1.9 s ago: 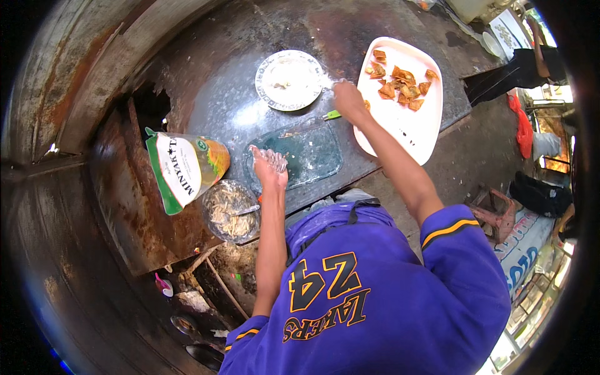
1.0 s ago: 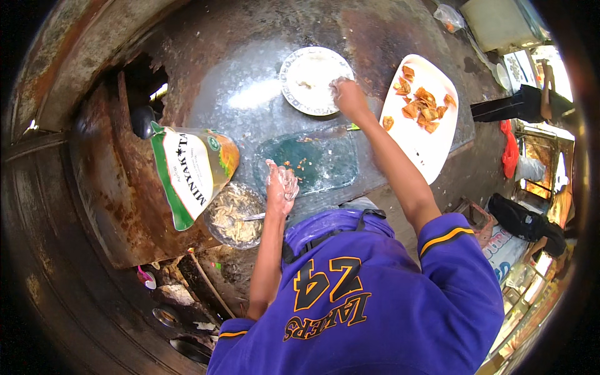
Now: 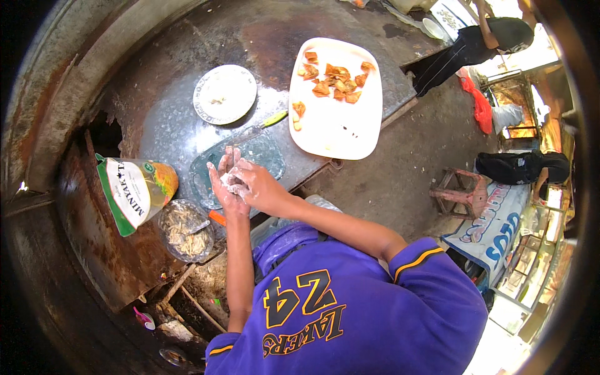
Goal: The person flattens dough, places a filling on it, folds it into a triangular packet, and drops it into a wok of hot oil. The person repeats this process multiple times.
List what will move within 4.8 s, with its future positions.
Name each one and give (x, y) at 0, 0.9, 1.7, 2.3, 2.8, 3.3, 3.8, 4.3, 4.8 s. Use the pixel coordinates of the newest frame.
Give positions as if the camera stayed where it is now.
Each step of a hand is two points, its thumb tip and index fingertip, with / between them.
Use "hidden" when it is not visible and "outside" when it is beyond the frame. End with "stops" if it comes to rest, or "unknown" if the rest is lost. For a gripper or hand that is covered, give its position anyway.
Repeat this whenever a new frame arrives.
white dough piece: (232, 182) (248, 254) (246, 311) (263, 288) (282, 236) (294, 217) (264, 166) (269, 167) (272, 169)
left hand: (206, 165)/(224, 155) (222, 245)/(236, 243) (218, 321)/(227, 301) (241, 293)/(253, 281) (260, 238)/(273, 225) (291, 221)/(278, 213) (262, 171)/(255, 166) (270, 180)/(264, 170) (281, 185)/(267, 172)
right hand: (237, 189)/(232, 176) (254, 261)/(241, 248) (249, 314)/(240, 305) (265, 291)/(258, 286) (289, 231)/(278, 224) (300, 213)/(292, 209) (273, 166)/(267, 162) (243, 149)/(234, 138) (239, 162)/(226, 145)

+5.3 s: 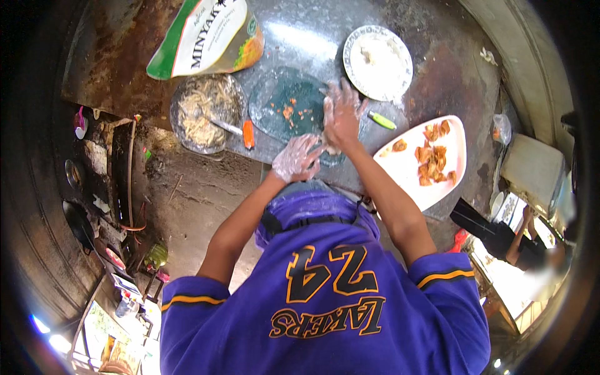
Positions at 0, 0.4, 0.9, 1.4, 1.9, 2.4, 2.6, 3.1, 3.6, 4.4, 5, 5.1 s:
white dough piece: (330, 147) (330, 135) (334, 139) (329, 149) (329, 135) (322, 139) (320, 141) (334, 133) (326, 137) (331, 136) (334, 144) (333, 143)
left hand: (317, 161)/(325, 141) (316, 163)/(327, 139) (317, 164)/(326, 144) (315, 166)/(322, 147) (310, 150)/(317, 132) (317, 140)/(318, 117) (317, 137)/(318, 128) (317, 147)/(325, 134) (320, 154)/(321, 126) (322, 153)/(321, 128) (328, 151)/(325, 127) (327, 151)/(324, 126)
right hand: (327, 99)/(334, 80) (345, 120)/(357, 101) (346, 114)/(352, 99) (329, 111)/(333, 95) (336, 135)/(339, 117) (327, 141)/(330, 125) (327, 144)/(328, 132) (341, 152)/(340, 139) (339, 157)/(333, 132) (343, 124)/(332, 110) (340, 139)/(337, 131) (342, 137)/(337, 129)

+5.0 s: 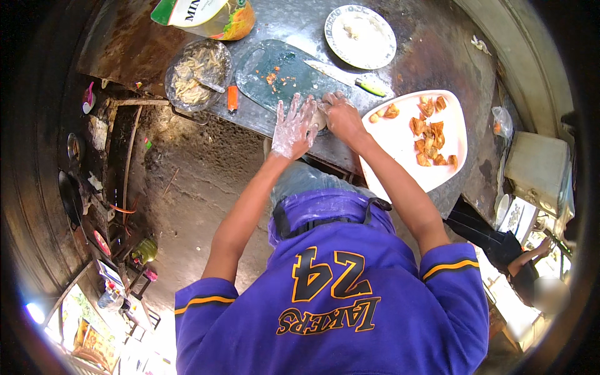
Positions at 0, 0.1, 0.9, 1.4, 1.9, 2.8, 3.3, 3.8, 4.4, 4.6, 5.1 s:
white dough piece: (320, 118) (319, 117) (310, 125) (315, 120) (314, 116) (314, 110) (320, 113) (324, 113) (312, 120) (311, 121) (325, 129)
left hand: (315, 127)/(312, 102) (313, 127)/(311, 101) (296, 135)/(293, 113) (295, 133)/(298, 114) (294, 137)/(293, 118) (305, 111)/(299, 89) (309, 103)/(321, 88) (317, 104)/(320, 102) (300, 129)/(319, 103) (296, 127)/(317, 105) (321, 137)/(344, 113)
right hand: (327, 114)/(324, 107) (328, 112)/(324, 105) (292, 82)/(295, 63) (299, 73)/(303, 54) (293, 90)/(296, 68) (320, 113)/(331, 103) (326, 116)/(329, 116) (334, 111)/(336, 104) (334, 98)/(350, 90) (332, 97)/(347, 89) (358, 121)/(368, 118)

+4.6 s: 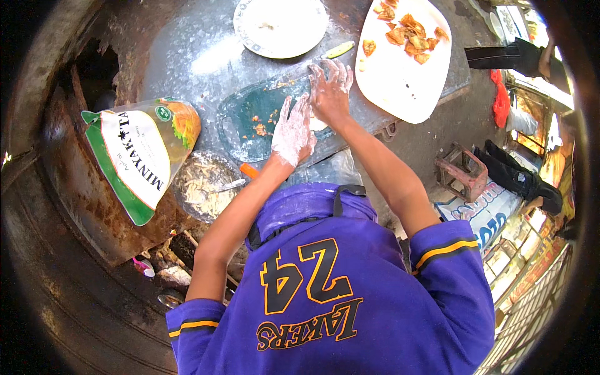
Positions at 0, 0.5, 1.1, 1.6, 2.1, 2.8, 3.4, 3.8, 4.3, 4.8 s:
white dough piece: (318, 121) (335, 118) (301, 112) (297, 112) (326, 113) (305, 114) (311, 96) (316, 99) (321, 102) (327, 105)
left hand: (312, 135)/(307, 104) (337, 124)/(334, 91) (355, 97)/(345, 63) (345, 94)/(330, 61) (326, 81)/(313, 59) (302, 126)/(278, 112) (310, 116)/(298, 104) (317, 142)/(292, 127) (321, 135)/(288, 122) (342, 129)/(313, 108)
right hand: (310, 85)/(313, 67) (355, 92)/(358, 79) (391, 136)/(396, 124) (391, 139)/(397, 128) (370, 129)/(369, 110) (314, 119)/(309, 103) (315, 81)/(307, 68) (287, 107)/(272, 93) (282, 106)/(261, 92) (289, 92)/(267, 90)

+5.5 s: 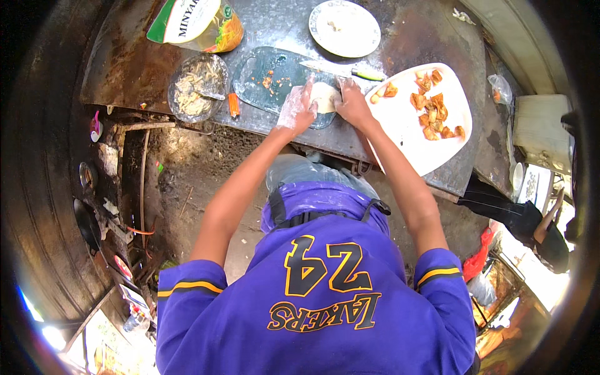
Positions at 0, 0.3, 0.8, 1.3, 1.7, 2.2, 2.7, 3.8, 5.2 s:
metal spatula: hidden hidden hidden hidden hidden hidden hidden (102, 255) (86, 240)
left hand: (316, 104)/(310, 79) (319, 94)/(321, 78) (308, 105)/(314, 91) (322, 138)/(317, 99) (325, 133)/(318, 94) (318, 137)/(314, 99) (331, 117)/(327, 92) (192, 275)/(192, 269) (136, 274)/(137, 270)
right hand: (335, 96)/(338, 77) (330, 100)/(334, 94) (336, 112)/(332, 97) (320, 134)/(323, 111) (316, 140)/(322, 114) (317, 125)/(325, 100) (327, 126)/(329, 109) (164, 220)/(170, 218) (96, 229)/(100, 229)

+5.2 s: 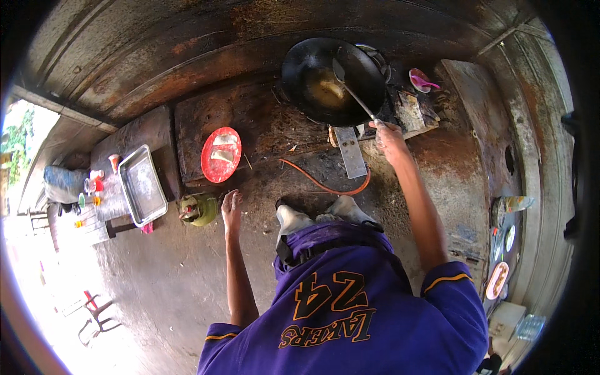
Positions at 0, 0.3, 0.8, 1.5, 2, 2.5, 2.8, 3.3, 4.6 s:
metal spatula: (354, 96) (374, 97) (349, 115) (343, 104) (352, 100) (346, 106) (355, 120) (355, 120) hidden
fried dough packet: (331, 89) (331, 89) (316, 89) (326, 89) (332, 89) (336, 90) (336, 90) (336, 90) hidden
left hand: (235, 193)/(237, 189) (255, 186)/(256, 184) (239, 195)/(240, 192) (237, 214)/(239, 210) (244, 211)/(246, 210) (276, 210)/(279, 209) (309, 196)/(308, 197) (399, 217)/(395, 216) (485, 245)/(490, 242)
right hand: (375, 120)/(369, 125) (396, 125)/(400, 132) (378, 148)/(383, 150) (370, 142)/(375, 148) (372, 152)/(376, 135) (350, 146)/(358, 136) (380, 183)/(393, 174) (422, 256)/(424, 255) (492, 239)/(496, 237)

